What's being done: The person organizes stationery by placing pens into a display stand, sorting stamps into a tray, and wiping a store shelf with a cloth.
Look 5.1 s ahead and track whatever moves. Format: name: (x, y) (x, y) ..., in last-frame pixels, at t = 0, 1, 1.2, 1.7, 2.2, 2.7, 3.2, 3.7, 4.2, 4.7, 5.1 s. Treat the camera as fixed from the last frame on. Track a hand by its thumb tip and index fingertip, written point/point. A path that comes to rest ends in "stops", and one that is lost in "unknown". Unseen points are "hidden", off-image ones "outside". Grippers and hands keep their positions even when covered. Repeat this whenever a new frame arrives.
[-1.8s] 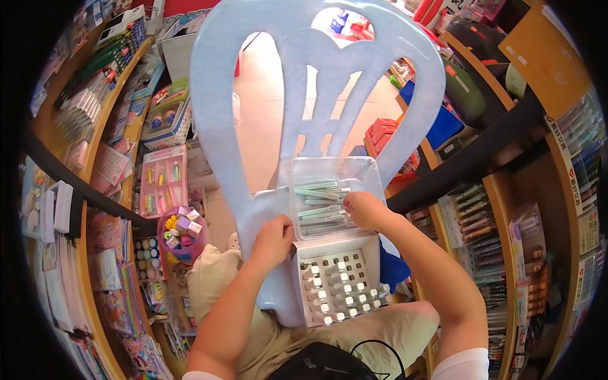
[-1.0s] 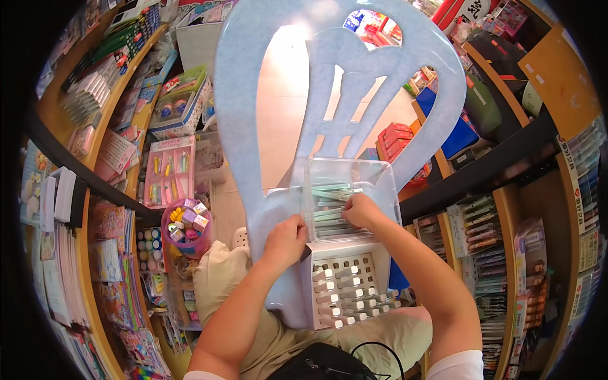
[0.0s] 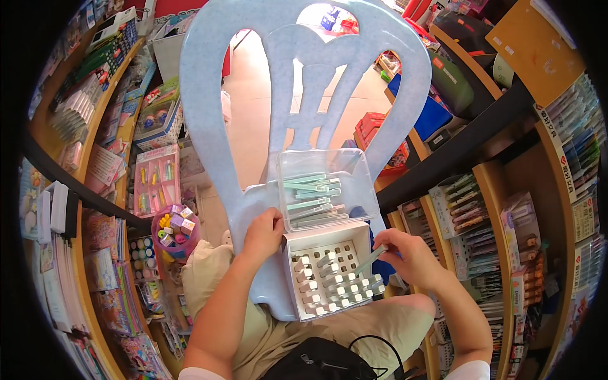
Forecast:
pale green pen: (370, 259) (353, 276) (351, 277) hidden hidden hidden hidden hidden hidden hidden hidden
pale green pen: hidden hidden hidden hidden (308, 207) (358, 204) (381, 241) (371, 264) (367, 266) (359, 274) hidden
right hand: (383, 257)/(379, 244) (370, 281)/(361, 272) (367, 283)/(359, 271) (341, 201)/(342, 199) (317, 197)/(319, 192) (382, 187)/(381, 191) (398, 234)/(397, 234) (388, 254)/(389, 251) (378, 263)/(379, 257) (373, 276)/(369, 270) (354, 201)/(350, 199)

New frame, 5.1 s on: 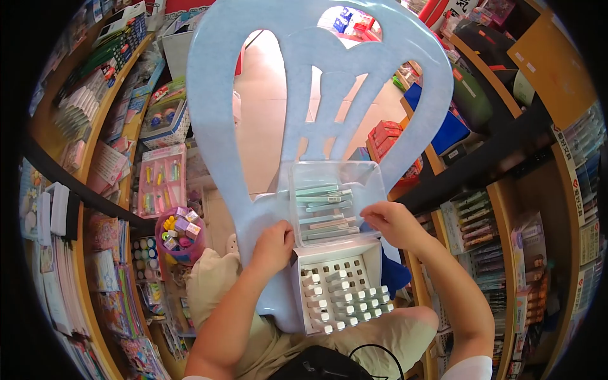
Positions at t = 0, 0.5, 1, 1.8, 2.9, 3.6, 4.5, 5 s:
pale pink pen: (332, 223) (326, 208) (337, 214) (336, 308) hidden hidden hidden hidden
pale green pen: hidden hidden hidden hidden (332, 234) (325, 229) (384, 265) (359, 271)
right hand: (369, 217)/(364, 214) (342, 229)/(346, 218) (361, 211)/(363, 206) (361, 316)/(347, 307) (351, 283)/(345, 280) (335, 230)/(337, 223) (410, 261)/(403, 252) (372, 266)/(369, 258)

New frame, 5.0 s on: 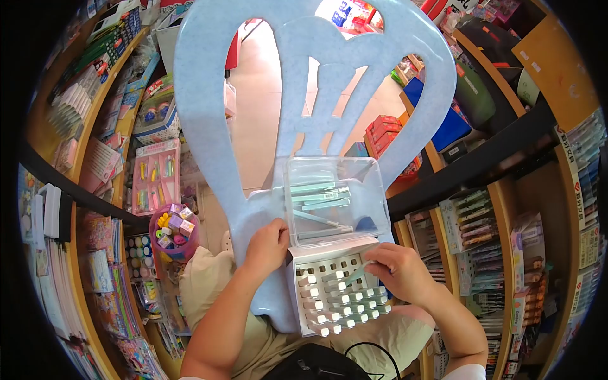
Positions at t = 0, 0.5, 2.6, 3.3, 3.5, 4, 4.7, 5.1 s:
pale blue-gray pen: (316, 218) (316, 218) (349, 220) (332, 260) (322, 265) (324, 267) hidden hidden
right hand: (370, 268)/(367, 260) (354, 276)/(361, 267) (374, 202)/(367, 210) (342, 258)/(344, 248) (331, 265)/(331, 255) (332, 267)/(338, 261) (348, 207)/(348, 201) (342, 216)/(342, 207)

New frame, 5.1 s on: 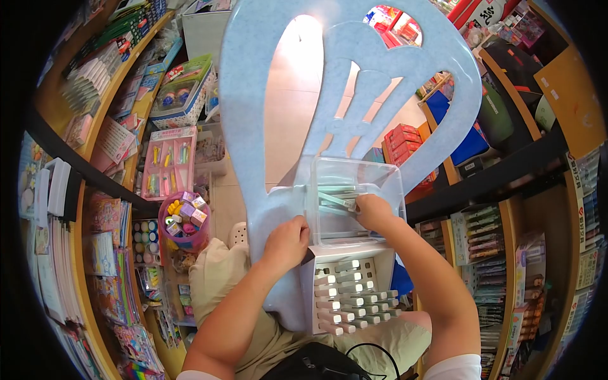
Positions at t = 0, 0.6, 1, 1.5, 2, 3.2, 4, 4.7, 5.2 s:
pale blue-gray pen: hidden hidden (390, 219) (388, 279) (380, 283) (368, 284) hidden hidden hidden
mint green pen: (334, 199) (334, 199) (334, 199) (334, 199) (334, 199) (334, 199) (333, 199) (418, 243) (401, 273)
right hand: (359, 220)/(359, 211) (357, 226)/(359, 218) (406, 203)/(406, 199) (400, 266)/(402, 262) (388, 286)/(393, 276) (382, 290)/(380, 283) (348, 210)/(353, 202) (443, 225)/(438, 235) (407, 255)/(412, 262)

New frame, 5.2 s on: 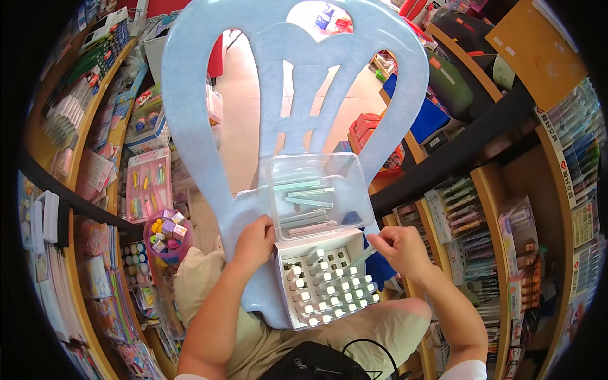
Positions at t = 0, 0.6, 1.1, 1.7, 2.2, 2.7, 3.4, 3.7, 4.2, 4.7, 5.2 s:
pale blue-gray pen: (309, 202) (309, 202) (309, 202) (305, 192) (353, 207) (336, 252) (327, 258) hidden hidden hidden hidden
pale green pen: hidden hidden hidden hidden hidden (304, 216) (304, 216) (304, 216) (305, 217) (340, 209) (347, 255)
right hand: (371, 238)/(380, 245) (362, 261)/(375, 261) (362, 254)/(366, 251) (326, 205)/(325, 198) (376, 195)/(374, 191) (344, 243)/(347, 238) (336, 253)/(333, 248) (321, 214)/(320, 204) (321, 221)/(321, 212) (364, 199)/(360, 199) (361, 251)/(355, 247)

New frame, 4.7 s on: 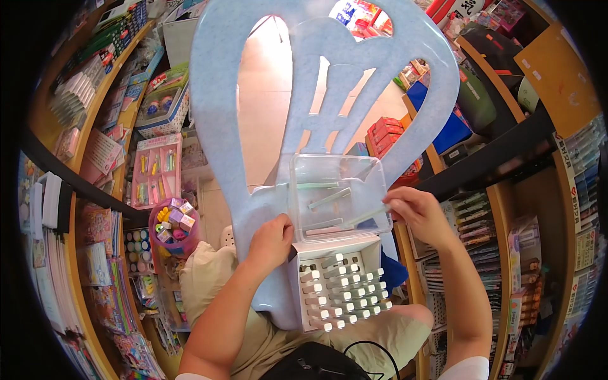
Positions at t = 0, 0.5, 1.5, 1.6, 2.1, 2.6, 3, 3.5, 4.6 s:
pale green pen: (367, 216) (368, 262) hidden hidden hidden hidden hidden hidden hidden
pale blue-gray pen: (323, 225) (323, 225) (323, 225) (323, 225) (327, 209) (398, 240) (374, 249) (376, 260) hidden
right hand: (390, 208)/(385, 207) (380, 259)/(376, 255) (351, 216)/(349, 210) (341, 219)/(340, 212) (349, 214)/(350, 213) (421, 235)/(418, 229) (388, 255)/(390, 248) (389, 262)/(390, 254) (338, 222)/(339, 221)

